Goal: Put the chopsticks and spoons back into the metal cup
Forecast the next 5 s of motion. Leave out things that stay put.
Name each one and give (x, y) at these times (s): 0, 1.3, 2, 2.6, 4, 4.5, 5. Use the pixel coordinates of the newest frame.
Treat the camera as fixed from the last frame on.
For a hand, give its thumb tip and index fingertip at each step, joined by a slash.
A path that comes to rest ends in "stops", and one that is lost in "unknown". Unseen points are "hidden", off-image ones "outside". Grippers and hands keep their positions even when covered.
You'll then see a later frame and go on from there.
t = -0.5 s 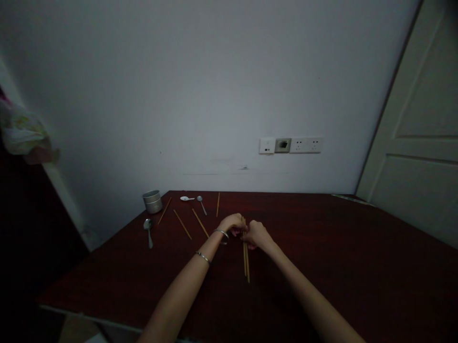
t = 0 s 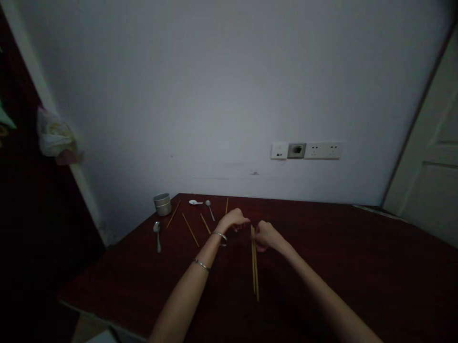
wooden chopstick: (190, 230) (189, 233) (210, 218) (256, 212) (255, 218) (256, 221) (258, 223)
wooden chopstick: (208, 227) (209, 231) (228, 218) (256, 215) (258, 222) (258, 224) (260, 225)
left hand: (249, 222)/(244, 227) (188, 225)/(187, 224) (211, 208)/(208, 216) (256, 201)/(253, 209) (258, 205)/(256, 211) (259, 207)/(258, 211) (261, 208)/(259, 214)
right hand: (253, 239)/(256, 243) (209, 229)/(207, 227) (228, 214)/(226, 215) (257, 210)/(255, 210) (257, 217)/(256, 216) (256, 219)/(256, 218) (258, 215)/(260, 217)

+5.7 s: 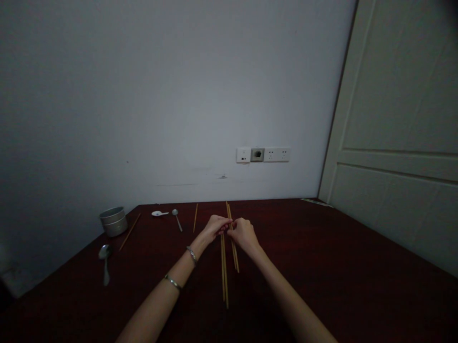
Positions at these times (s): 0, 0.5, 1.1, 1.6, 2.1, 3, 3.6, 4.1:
wooden chopstick: (231, 236) (234, 263) (231, 265) stops
wooden chopstick: (233, 238) (237, 264) (234, 266) stops
left hand: (233, 220)/(229, 225) (219, 220)/(219, 227) (215, 224)/(216, 229) (212, 226)/(215, 230) (212, 227)/(215, 231) (190, 217)/(192, 219) (132, 231)/(132, 231) (133, 230)/(134, 231)
right hand: (230, 230)/(232, 230) (232, 260)/(233, 248) (230, 258)/(231, 250) (231, 257)/(231, 252) (229, 258)/(231, 254) (212, 219)/(211, 222) (198, 218)/(197, 217) (193, 218)/(195, 216)

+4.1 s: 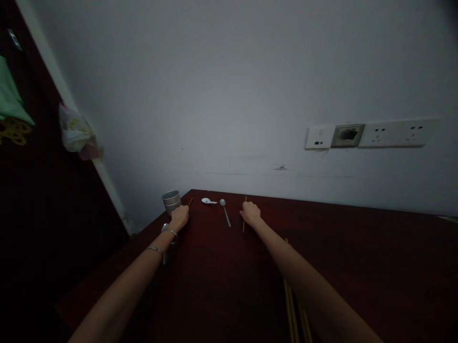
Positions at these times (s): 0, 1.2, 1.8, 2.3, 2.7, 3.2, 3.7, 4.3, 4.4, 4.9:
brown wooden chopstick: (185, 212) (270, 207) (308, 224) (304, 224) (304, 225) (310, 227) (310, 229) (320, 251) (321, 263) (312, 298)
wooden chopstick: (245, 214) (294, 211) (314, 225) (311, 226) (310, 227) (316, 228) (316, 230) (324, 252) (327, 265) (318, 301)
left hand: (186, 212)/(187, 213) (271, 209)/(269, 211) (312, 225)/(310, 228) (309, 228)/(308, 232) (308, 229)/(307, 233) (312, 234)/(314, 239) (312, 238)/(313, 241) (315, 239)/(309, 246) (303, 227)/(299, 234) (279, 223)/(280, 228)
right hand: (242, 212)/(244, 209) (290, 210)/(289, 211) (310, 221)/(309, 220) (307, 224)/(307, 222) (307, 224)/(305, 223) (309, 218)/(308, 215) (312, 222)/(312, 223) (320, 237)/(323, 239) (319, 248)/(324, 250) (308, 284)/(309, 270)

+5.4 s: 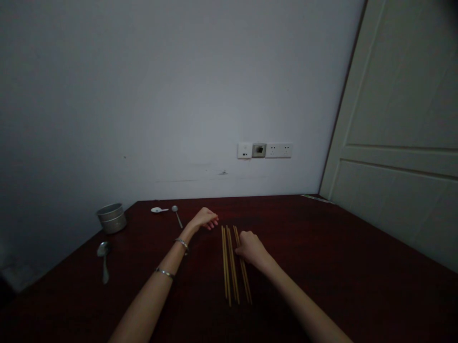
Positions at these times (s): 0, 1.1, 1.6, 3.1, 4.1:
left hand: (218, 217)/(218, 222) (217, 220)/(217, 224) (216, 221)/(217, 224) (178, 213)/(179, 213) unknown
right hand: (241, 251)/(240, 243) (237, 251)/(240, 252) (236, 250)/(238, 251) (249, 235)/(248, 229) (248, 235)/(248, 229)

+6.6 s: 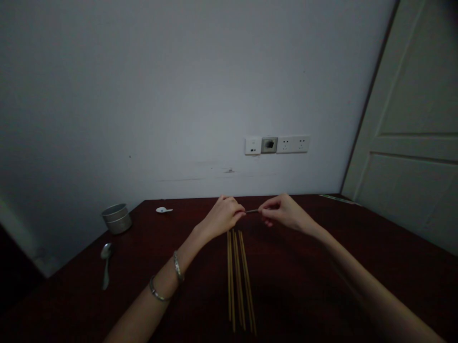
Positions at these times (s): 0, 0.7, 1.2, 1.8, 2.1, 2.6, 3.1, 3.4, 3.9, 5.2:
slim-handled metal spoon: (248, 212) (254, 237) (246, 223) (249, 231) (254, 248) (255, 261) (254, 262) stops
left hand: (246, 215)/(247, 216) (257, 223)/(256, 229) (246, 210)/(245, 214) (245, 210)/(244, 218) (230, 207)/(231, 216) (222, 212)/(224, 220) (221, 214)/(223, 222) (220, 215)/(222, 222) (219, 217)/(221, 224) (219, 219)/(221, 226)
right hand: (260, 213)/(260, 218) (252, 203)/(253, 208) (244, 219)/(247, 224) (248, 228)/(248, 232) (253, 246)/(254, 250) (254, 259)/(255, 262) (253, 260)/(254, 262) (254, 260)/(254, 264) (252, 261)/(254, 264) (249, 260)/(253, 267)

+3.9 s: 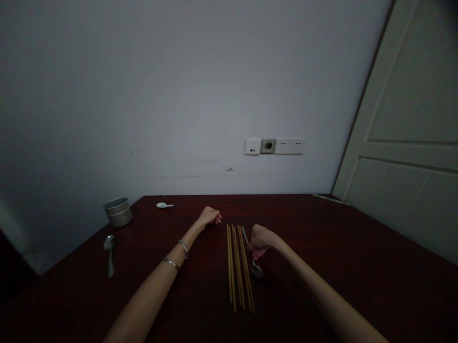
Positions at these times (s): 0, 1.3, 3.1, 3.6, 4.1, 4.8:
wide-handled metal spoon: (110, 254) (110, 254) (110, 254) (112, 255) (114, 256) (226, 216)
left hand: (219, 212)/(221, 219) (219, 214)/(221, 221) (112, 249)/(104, 254) unknown
right hand: (251, 252)/(253, 254) (248, 251)/(252, 257) (265, 232)/(264, 225) stops

